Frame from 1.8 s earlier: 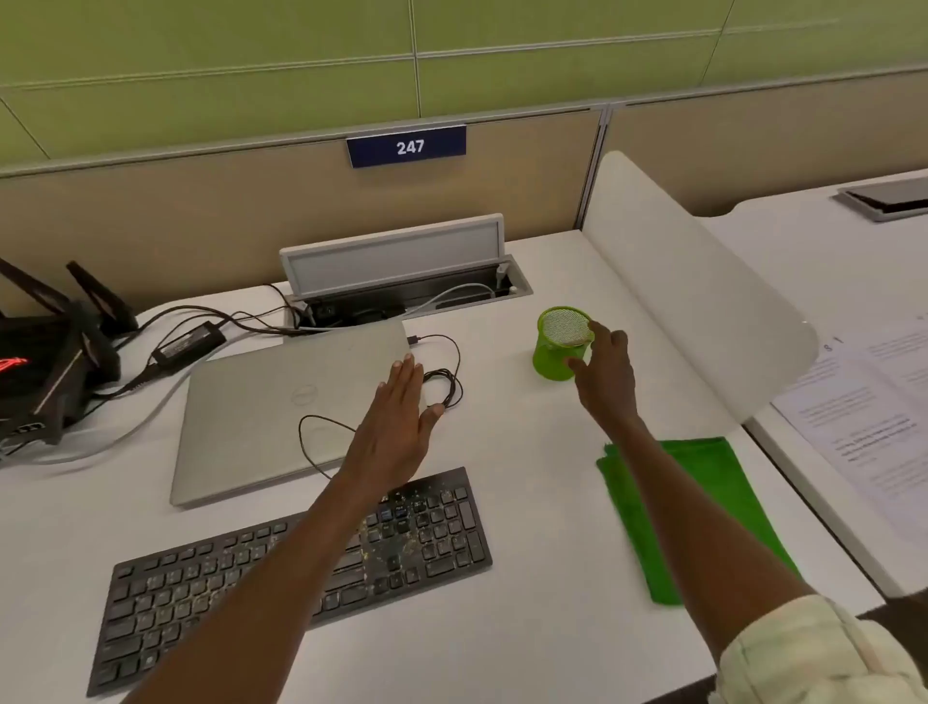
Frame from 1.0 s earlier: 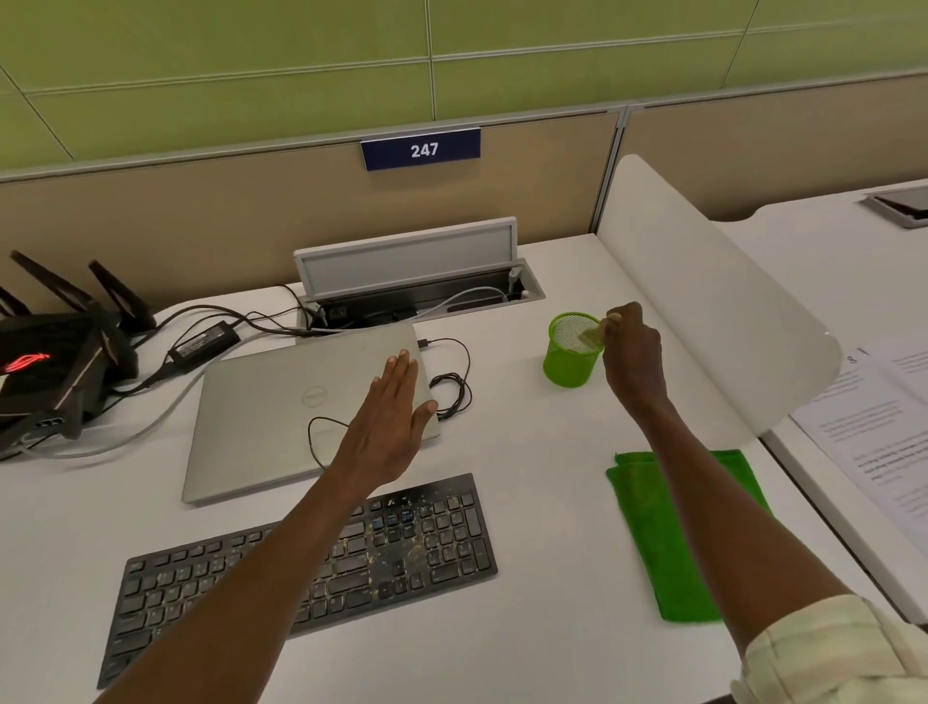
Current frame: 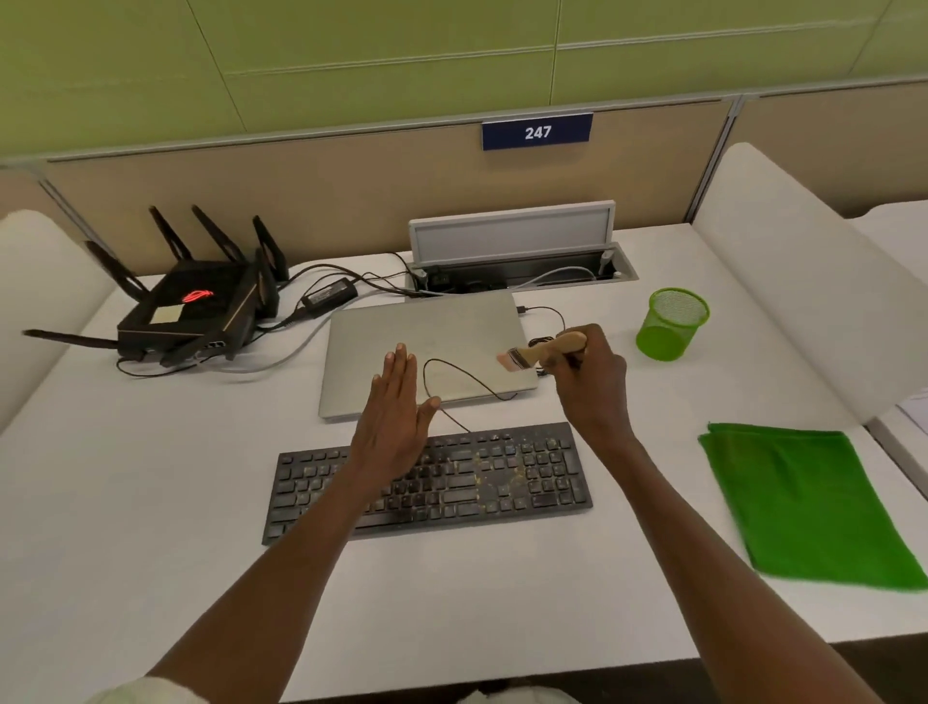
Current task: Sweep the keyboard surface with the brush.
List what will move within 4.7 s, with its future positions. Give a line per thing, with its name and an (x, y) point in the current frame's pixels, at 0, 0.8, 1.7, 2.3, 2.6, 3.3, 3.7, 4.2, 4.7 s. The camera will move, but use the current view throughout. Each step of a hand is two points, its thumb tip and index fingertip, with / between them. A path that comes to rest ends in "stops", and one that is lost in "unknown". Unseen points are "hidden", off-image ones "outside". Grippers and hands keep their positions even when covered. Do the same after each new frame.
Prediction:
small wooden-handled paintbrush: (542, 351) (381, 416) (318, 439) (263, 427) (269, 446) (285, 441) (296, 435) (320, 428) (318, 424)
left hand: (435, 398)/(409, 356) (245, 516)/(234, 459) (287, 564)/(249, 475) (287, 556)/(250, 474) stops
right hand: (555, 353)/(562, 344) (390, 415)/(398, 409) (323, 436)/(334, 429) (274, 421)/(274, 415) (284, 441)/(272, 434) (304, 432)/(289, 428) (307, 424)/(302, 421) (335, 427)/(327, 417) (334, 412)/(323, 398)

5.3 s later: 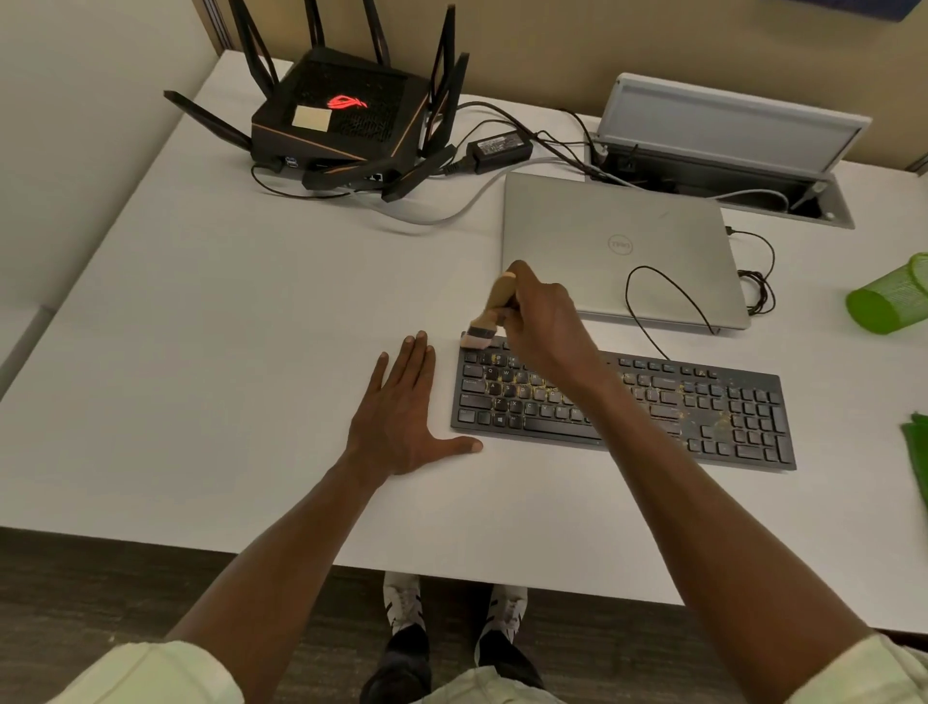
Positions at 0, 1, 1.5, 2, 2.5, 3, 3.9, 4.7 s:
small wooden-handled paintbrush: (490, 312) (544, 325) (564, 324) (499, 313) (484, 332) (480, 325) (525, 315) (517, 324)
right hand: (512, 307)/(502, 300) (569, 322)/(556, 304) (585, 321)/(577, 298) (518, 307)/(515, 293) (501, 324)/(490, 317) (497, 318)/(492, 308) (532, 309)/(551, 291) (525, 318)/(544, 298)

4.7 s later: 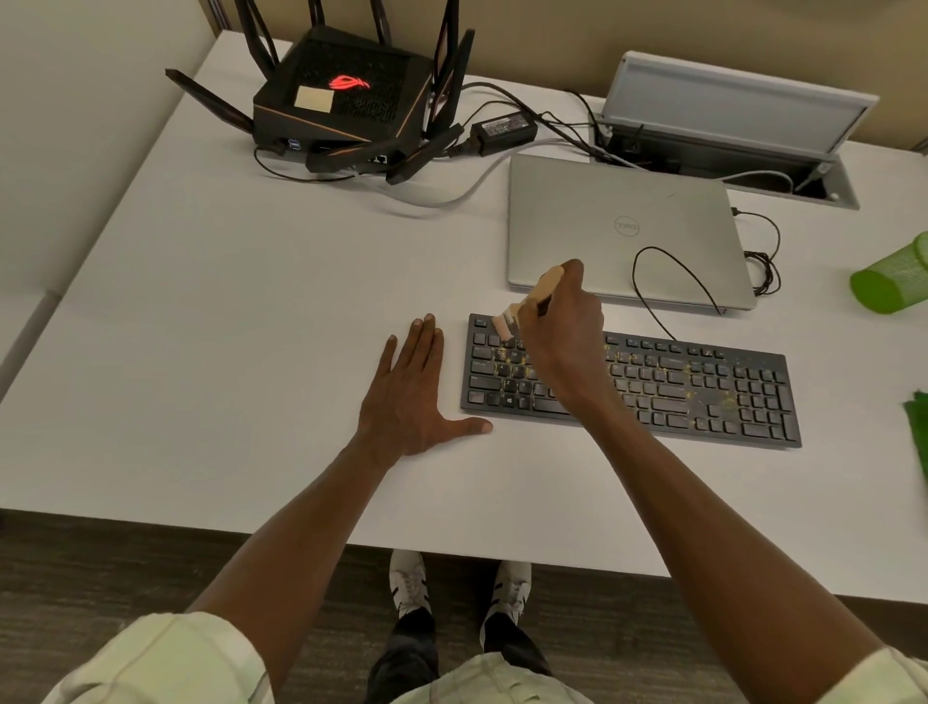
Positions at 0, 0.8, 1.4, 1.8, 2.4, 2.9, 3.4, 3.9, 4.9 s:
small wooden-handled paintbrush: (526, 305) (509, 318) (512, 309) (519, 318) (542, 295) (545, 317) (551, 302) (513, 319) (555, 319)
right hand: (535, 298)/(554, 278) (526, 312)/(518, 295) (533, 303)/(521, 281) (534, 306)/(525, 286) (550, 287)/(565, 268) (551, 306)/(572, 289) (561, 292)/(580, 274) (530, 305)/(525, 300) (565, 306)/(559, 290)

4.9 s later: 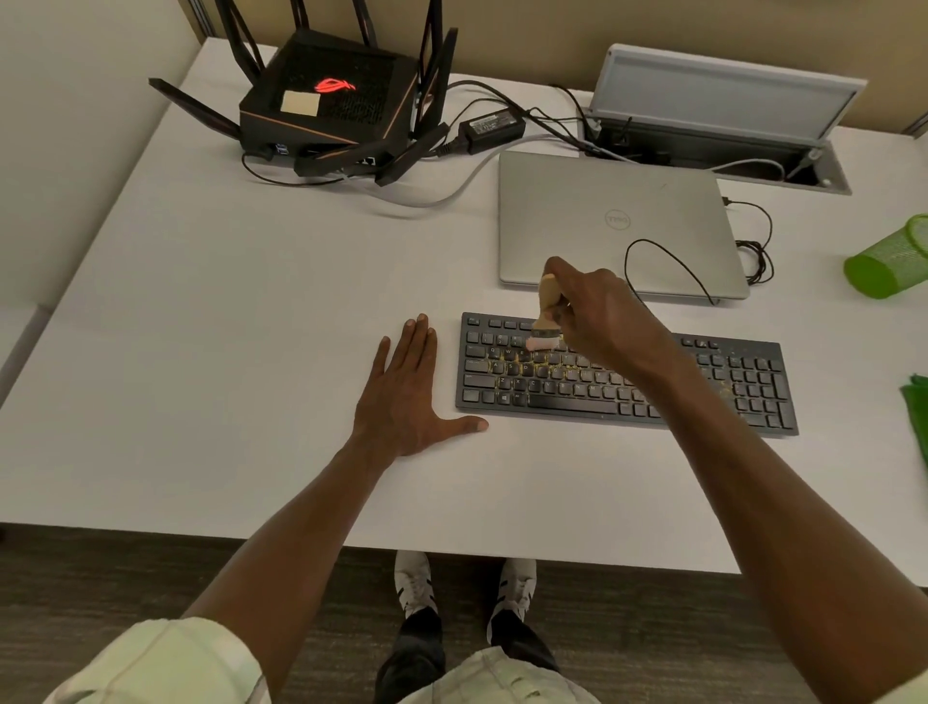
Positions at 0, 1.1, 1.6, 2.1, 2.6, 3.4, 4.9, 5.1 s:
small wooden-handled paintbrush: (547, 315) (539, 309) (544, 312) (550, 302) (562, 294) (543, 314) (580, 305) (587, 317)
right hand: (556, 301)/(549, 285) (555, 300)/(550, 291) (554, 300)/(555, 281) (557, 289)/(568, 270) (572, 283)/(584, 267) (555, 307)/(553, 288) (591, 296)/(606, 278) (595, 308)/(613, 289)

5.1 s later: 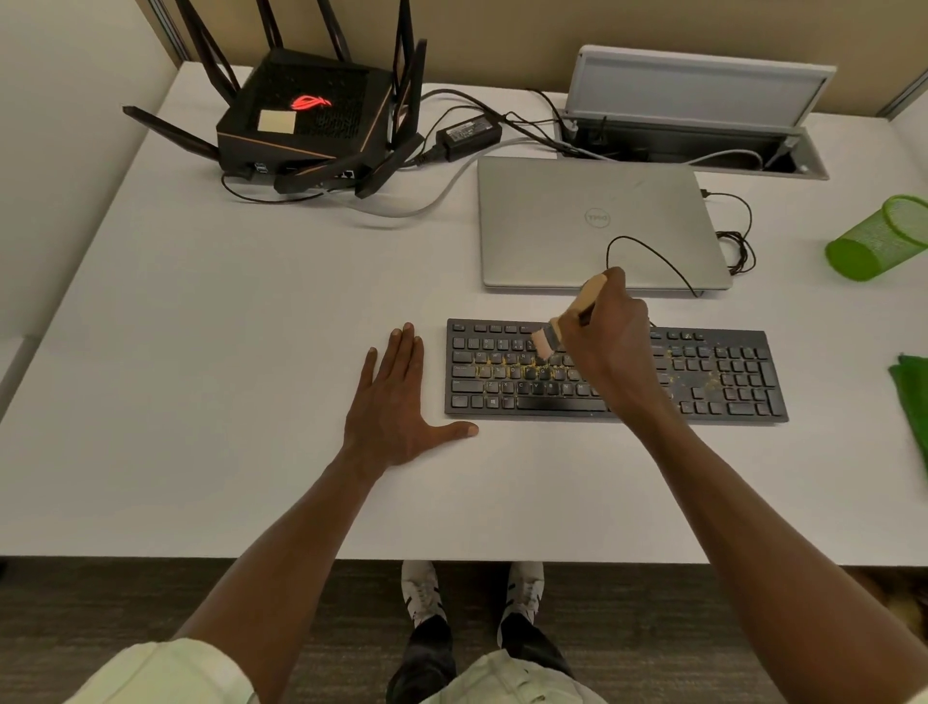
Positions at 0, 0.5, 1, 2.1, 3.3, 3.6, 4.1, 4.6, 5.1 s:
small wooden-handled paintbrush: (568, 316) (535, 322) (552, 322) (579, 307) (555, 295) (559, 293) (553, 304) (562, 310) (581, 302)
right hand: (576, 308)/(593, 287) (544, 314)/(542, 298) (564, 314)/(560, 296) (593, 301)/(594, 280) (575, 289)/(568, 277) (574, 285)/(569, 271) (569, 298)/(562, 285) (574, 302)/(570, 289) (592, 290)/(604, 278)

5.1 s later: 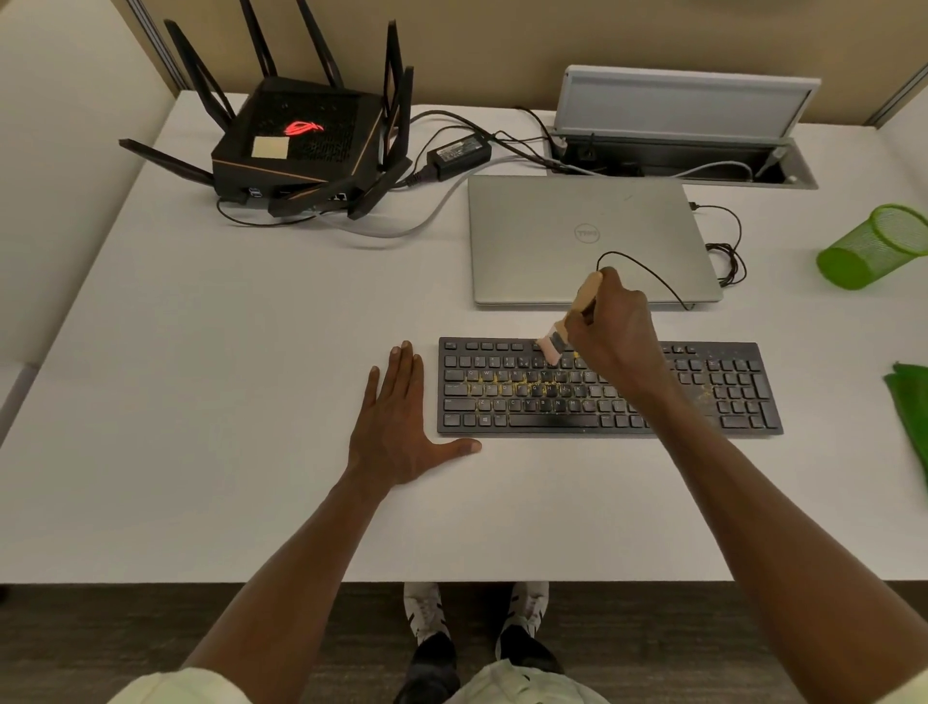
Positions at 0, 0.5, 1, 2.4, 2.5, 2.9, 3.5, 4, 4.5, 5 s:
small wooden-handled paintbrush: (570, 319) (572, 331) (583, 328) (591, 337) (577, 335) (596, 324) (598, 323) (599, 325) (590, 335) (610, 319)
right hand: (580, 307)/(592, 295) (586, 321)/(601, 307) (589, 317)/(606, 305) (605, 327)/(600, 317) (589, 327)/(588, 316) (610, 316)/(615, 302) (608, 317)/(625, 308) (609, 316)/(627, 308) (600, 325)/(616, 315) (620, 310)/(636, 299)

